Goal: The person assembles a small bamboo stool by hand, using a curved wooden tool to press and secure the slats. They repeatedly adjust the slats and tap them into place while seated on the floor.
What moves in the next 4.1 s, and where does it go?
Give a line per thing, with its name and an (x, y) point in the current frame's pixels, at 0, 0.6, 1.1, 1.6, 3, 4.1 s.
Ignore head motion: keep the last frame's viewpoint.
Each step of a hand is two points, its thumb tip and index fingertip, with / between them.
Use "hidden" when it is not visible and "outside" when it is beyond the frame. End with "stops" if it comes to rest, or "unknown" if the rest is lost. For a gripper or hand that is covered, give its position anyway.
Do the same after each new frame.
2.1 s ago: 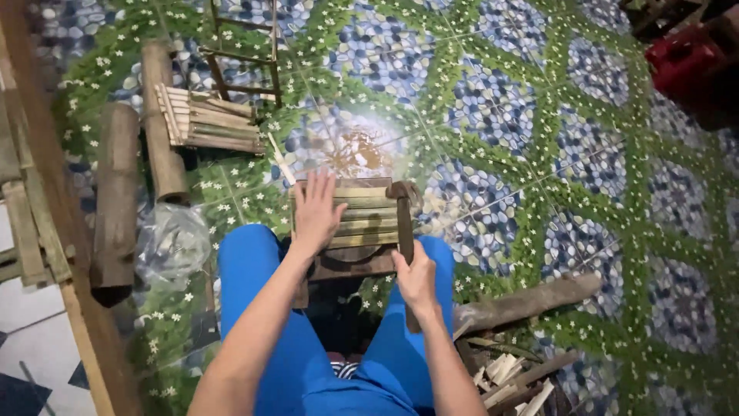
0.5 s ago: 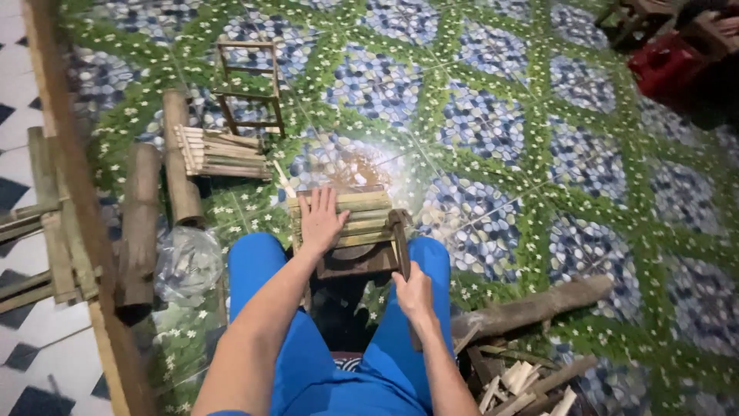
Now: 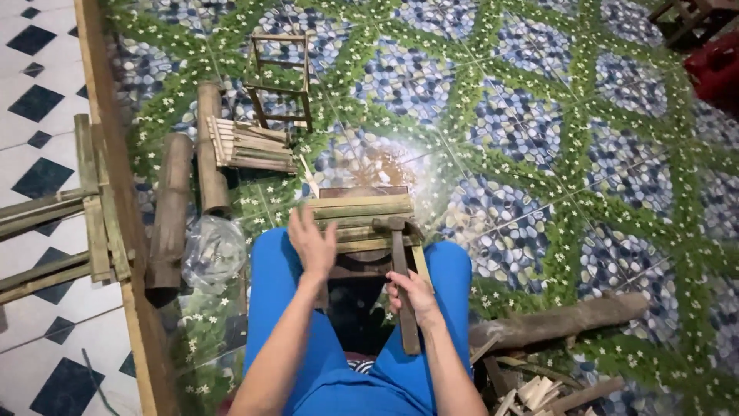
left hand: (336, 225)/(308, 205) (323, 225)/(323, 229) (326, 226)/(326, 227) (325, 224)/(312, 238) (324, 222)/(312, 236) unknown

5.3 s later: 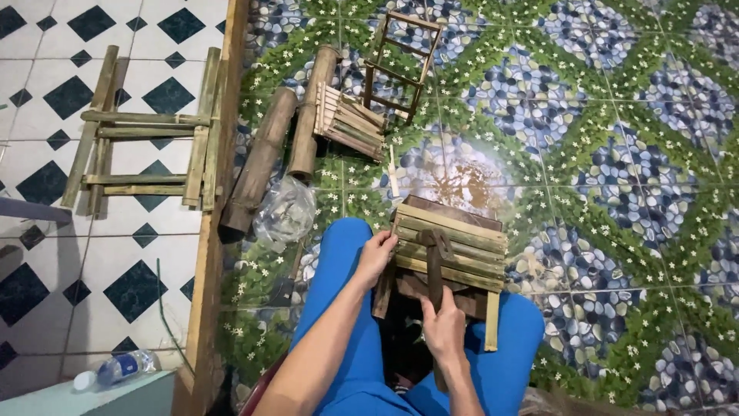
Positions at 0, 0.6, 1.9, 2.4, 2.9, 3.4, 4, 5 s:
claw hammer with wooden handle: (436, 294) (432, 301) (425, 302) (427, 300) (427, 299) (422, 293) (421, 298) (425, 300)

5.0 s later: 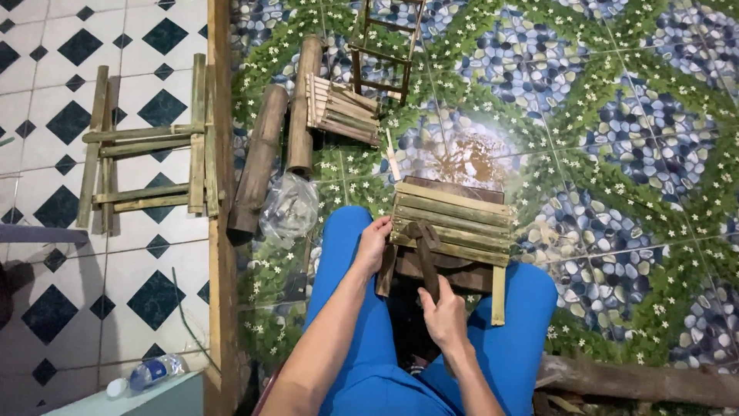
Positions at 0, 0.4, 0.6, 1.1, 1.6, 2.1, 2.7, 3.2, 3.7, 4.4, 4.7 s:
claw hammer with wooden handle: (431, 280) (434, 277) (434, 278) (429, 281) (440, 278) (442, 279) (471, 281) (502, 284) (515, 275) (513, 274) (510, 291)
left hand: (390, 224)/(396, 219) (390, 223)/(397, 219) (389, 222)/(393, 218) (391, 223)/(396, 218) (391, 222)/(398, 217) (400, 221)/(398, 229) (402, 220)/(385, 233) (407, 223)/(392, 215) (477, 231)/(471, 201) (471, 231)/(466, 202) (474, 230)/(468, 196)
right hand: (422, 292)/(429, 278) (425, 290)/(432, 276) (425, 290)/(432, 279) (420, 292)/(426, 281) (430, 288)/(439, 276) (433, 288)/(440, 280) (459, 285)/(464, 280) (487, 291)/(494, 284) (500, 281)/(507, 276) (499, 277)/(509, 270) (498, 290)/(503, 290)

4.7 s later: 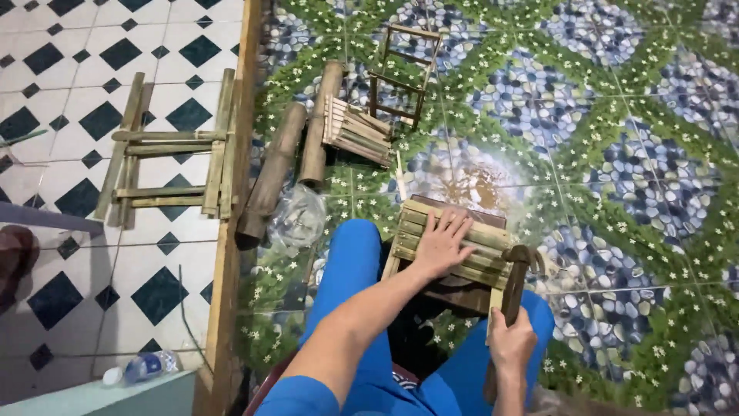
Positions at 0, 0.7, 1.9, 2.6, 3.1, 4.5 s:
claw hammer with wooden handle: (509, 312) (510, 316) (491, 319) stops
left hand: (477, 250)/(473, 216) (473, 255)/(467, 219) (401, 206)/(384, 197) (407, 211)/(409, 212) (407, 198)/(410, 202) (415, 197)/(412, 207)
right hand: (497, 310)/(503, 310) (496, 313)/(501, 314) (479, 308)/(482, 313) (481, 306)/(481, 306) stops

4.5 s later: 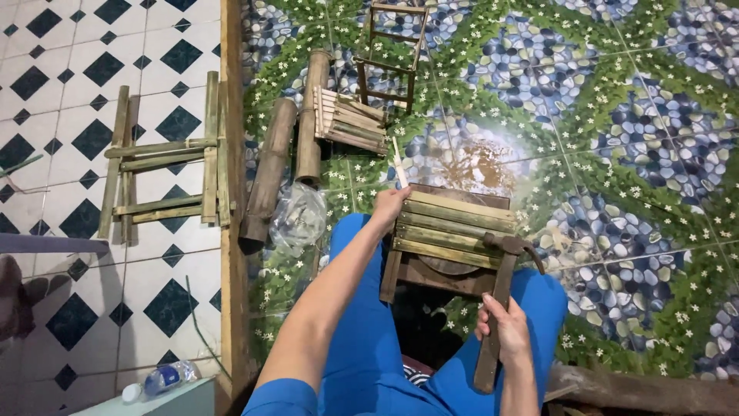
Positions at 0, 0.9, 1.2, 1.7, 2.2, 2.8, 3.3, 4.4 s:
claw hammer with wooden handle: (498, 305) (499, 306) (498, 305) (436, 235) (432, 237) (427, 241) (429, 243) (518, 263)
left hand: (409, 187)/(408, 198) (415, 196)/(412, 202) (413, 206)/(408, 201) (417, 217)/(411, 201) (417, 216)/(410, 201) (414, 220)/(406, 199) (413, 221)/(403, 200) (482, 227)/(477, 198)
right hand: (485, 296)/(486, 297) (485, 296)/(486, 297) (484, 296)/(485, 296) (428, 253)/(434, 248) (423, 250)/(434, 241) (424, 258)/(437, 243) (424, 256)/(436, 246) (503, 270)/(512, 263)

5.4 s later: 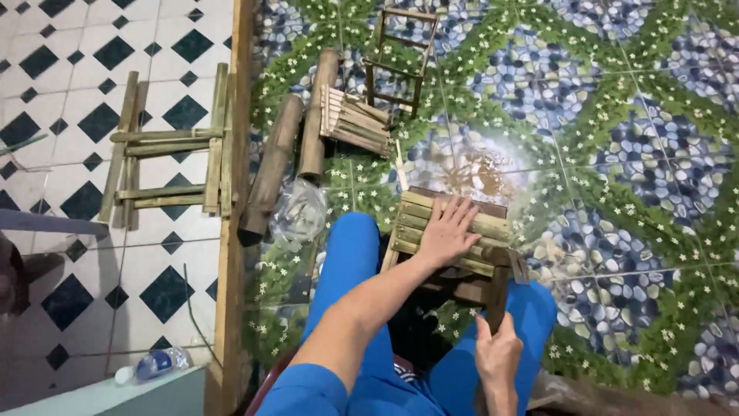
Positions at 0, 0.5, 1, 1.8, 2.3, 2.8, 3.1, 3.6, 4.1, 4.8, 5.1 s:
claw hammer with wooden handle: (497, 314) (509, 291) (506, 288) (466, 281) (427, 246) (429, 251) (457, 281) (514, 344) (512, 342) (519, 338) (518, 339)
left hand: (480, 236)/(478, 204) (481, 236)/(478, 205) (478, 239)/(477, 210) (398, 201)/(393, 197) (405, 197)/(406, 199) (403, 197)/(406, 200) (406, 209)/(402, 210) (413, 253)/(400, 242) (397, 242)/(394, 234) (391, 240)/(389, 231) (399, 247)/(398, 238)
right hand: (481, 317)/(488, 316) (497, 294)/(505, 294) (495, 294)/(505, 293) (454, 295)/(461, 289) (419, 260)/(429, 258) (420, 266)/(428, 257) (444, 293)/(458, 283) (500, 333)/(500, 346) (502, 328)/(502, 330) (503, 328)/(515, 324) (497, 330)/(512, 324)

